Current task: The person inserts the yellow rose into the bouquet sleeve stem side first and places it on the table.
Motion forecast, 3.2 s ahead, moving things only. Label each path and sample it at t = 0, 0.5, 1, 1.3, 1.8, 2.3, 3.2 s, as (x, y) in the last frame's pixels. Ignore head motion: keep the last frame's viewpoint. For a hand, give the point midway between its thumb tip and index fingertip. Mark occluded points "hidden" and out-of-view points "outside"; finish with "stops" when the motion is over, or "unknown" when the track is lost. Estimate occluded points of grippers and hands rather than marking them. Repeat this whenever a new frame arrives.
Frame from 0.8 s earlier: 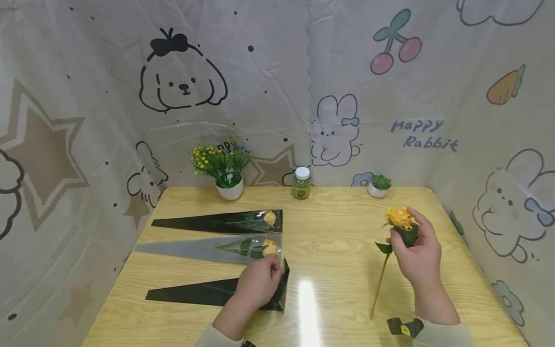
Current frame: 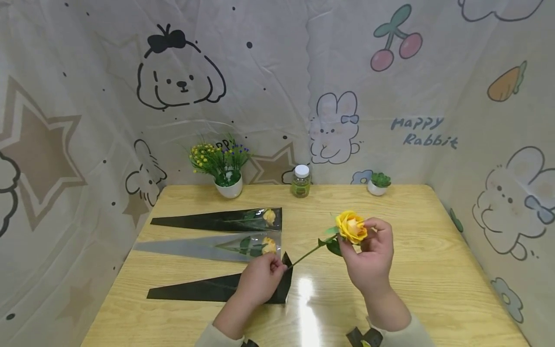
yellow rose with green stem: (349, 228) (327, 238) (324, 237) (311, 242) (306, 254) (295, 266) (267, 275)
black bouquet sleeve: (219, 288) (227, 276) (220, 301) (215, 308) (218, 292) (220, 285) (205, 284)
right hand: (349, 228) (327, 240) (324, 242) (318, 245) (309, 253) (297, 267) (278, 275)

